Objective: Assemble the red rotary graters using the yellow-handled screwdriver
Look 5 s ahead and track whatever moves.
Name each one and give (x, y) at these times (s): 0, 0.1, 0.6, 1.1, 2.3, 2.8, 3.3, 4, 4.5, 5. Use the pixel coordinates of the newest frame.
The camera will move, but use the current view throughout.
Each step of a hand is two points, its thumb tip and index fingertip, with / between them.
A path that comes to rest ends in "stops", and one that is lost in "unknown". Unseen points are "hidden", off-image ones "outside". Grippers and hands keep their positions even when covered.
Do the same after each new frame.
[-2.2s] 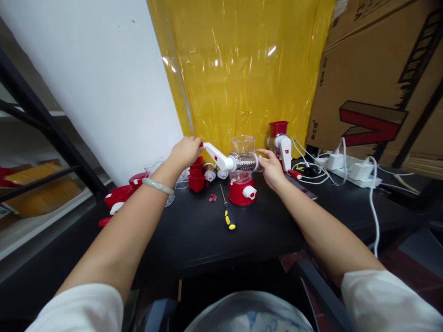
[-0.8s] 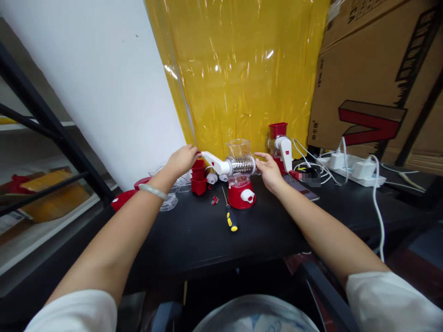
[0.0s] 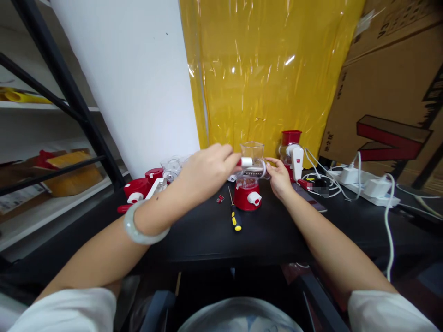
red food pusher: (207, 164) (207, 164) (207, 164) (207, 164) (207, 164) (207, 164) (207, 164) (205, 164) (237, 118) (245, 138)
left hand: (239, 167)/(235, 160) (233, 143)/(230, 138) (212, 178)/(212, 176) (233, 192)/(230, 187) (217, 216)/(216, 217) (216, 142)/(219, 139) (208, 183)/(206, 180) (206, 185)/(210, 182) (230, 120)/(232, 117) (242, 135)/(246, 132)

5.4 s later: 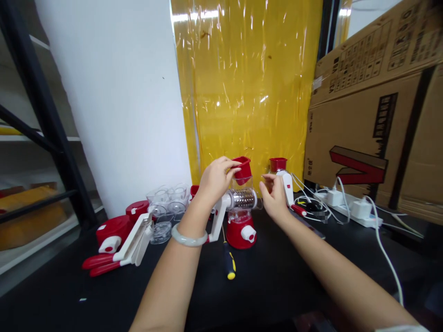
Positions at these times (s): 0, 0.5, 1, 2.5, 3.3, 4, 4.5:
left hand: (238, 168)/(241, 165) (236, 167)/(239, 166) (231, 161)/(235, 158) (239, 170)/(230, 152) (237, 170)/(232, 152) (239, 176)/(237, 159) (243, 184)/(239, 164)
right hand: (259, 182)/(261, 176) (232, 148)/(230, 142) (239, 165)/(238, 143) (233, 160)/(236, 159) (233, 160)/(238, 159) (233, 165)/(239, 167) (233, 172)/(242, 171)

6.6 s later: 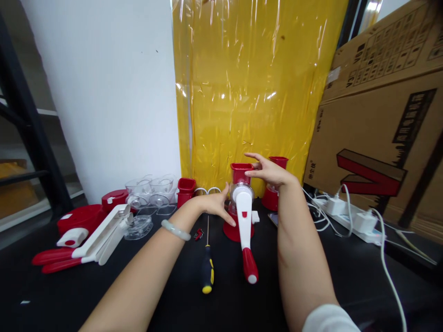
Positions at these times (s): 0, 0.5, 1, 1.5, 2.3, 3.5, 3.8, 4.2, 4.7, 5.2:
red rotary grater with crank: (241, 210) (247, 201) (256, 192) (257, 189) (250, 194) stops
red food pusher: (241, 173) (247, 170) (254, 165) (256, 163) (250, 169) stops
white crank handle with red grip: (97, 233) (97, 233) (97, 233) (97, 233) (97, 233) (108, 236) (109, 234) (139, 220) (157, 219) (151, 219)
left hand: (235, 225)/(239, 183) (252, 213)/(251, 198) (261, 201)/(255, 190) (261, 199)/(254, 187) (222, 211)/(225, 196) (125, 217)/(110, 216) (124, 219)/(115, 216) (144, 212)/(136, 215) (161, 199)/(161, 206) (162, 201)/(165, 203)
right hand: (245, 174)/(244, 155) (253, 168)/(258, 153) (264, 157)/(269, 151) (260, 168)/(263, 165) (238, 167)/(245, 156) (207, 196)/(210, 182) (206, 196)/(210, 182) (197, 216)/(192, 211) (199, 220)/(193, 219) (199, 218)/(189, 216)

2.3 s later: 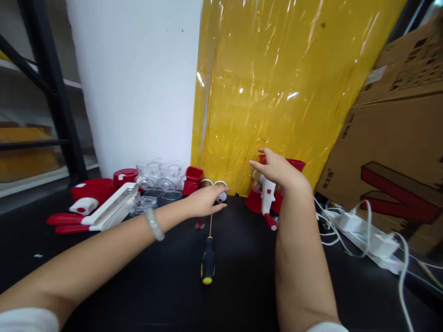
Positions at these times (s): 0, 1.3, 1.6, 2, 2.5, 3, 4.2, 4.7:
white crank handle with red grip: (107, 205) (114, 208) (115, 207) (144, 198) (161, 201) (155, 200) (157, 205) (152, 199)
small red locking clip: (199, 205) (199, 205) (199, 205) (199, 205) (199, 205) (199, 205) (198, 208) (197, 184)
left hand: (226, 204)/(231, 189) (132, 194)/(118, 190) (131, 195)/(123, 191) (150, 192)/(142, 193) (168, 181)/(167, 188) (169, 184)/(171, 186) (175, 186)/(177, 193) (169, 181)/(175, 186)
right hand: (250, 162)/(258, 151) (213, 187)/(218, 173) (212, 186)/(218, 173) (200, 205)/(196, 199) (202, 209)/(195, 207) (202, 207)/(192, 203) (201, 212)/(194, 209) (196, 189)/(190, 181)

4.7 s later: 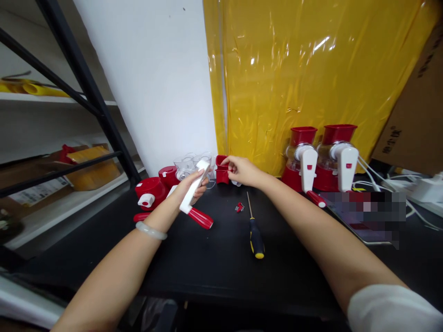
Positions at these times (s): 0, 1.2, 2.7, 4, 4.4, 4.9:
white crank handle with red grip: (195, 187) (205, 186) (208, 188) (212, 190) (212, 195) (212, 183)
small red locking clip: (229, 169) (214, 176) (215, 181) (218, 184) (218, 180) (219, 175)
left hand: (204, 170)/(210, 174) (204, 167)/(214, 174) (210, 171)/(220, 178) (213, 172)/(222, 180) (220, 178)/(224, 188) (207, 172)/(223, 186)
right hand: (229, 174)/(222, 168) (213, 179)/(212, 178) (212, 187)/(213, 181) (217, 189)/(205, 166) (217, 195)/(210, 179) (222, 176)/(222, 167)

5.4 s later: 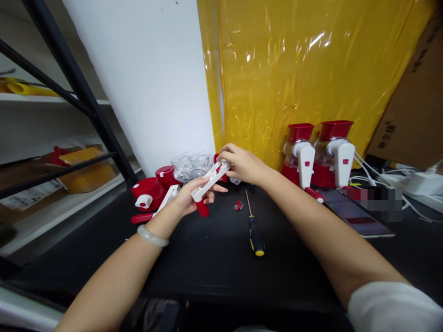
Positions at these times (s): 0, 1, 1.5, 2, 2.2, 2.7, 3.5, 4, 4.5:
white crank handle with red grip: (210, 181) (229, 192) (229, 189) (231, 191) (232, 191) (232, 192) stops
small red locking clip: (218, 170) (232, 191) (232, 187) hidden hidden hidden (237, 185) stops
left hand: (211, 179)/(219, 178) (226, 203)/(224, 199) (227, 199)/(226, 194) (231, 202)/(230, 197) (231, 202)/(230, 197) (232, 203)/(233, 198) (233, 200)/(232, 193) stops
right hand: (227, 170)/(218, 161) (246, 200)/(246, 203) (244, 196)/(244, 195) (239, 197)/(241, 195) (238, 197)/(240, 195) (233, 198)/(238, 195) (234, 193)/(240, 179) stops

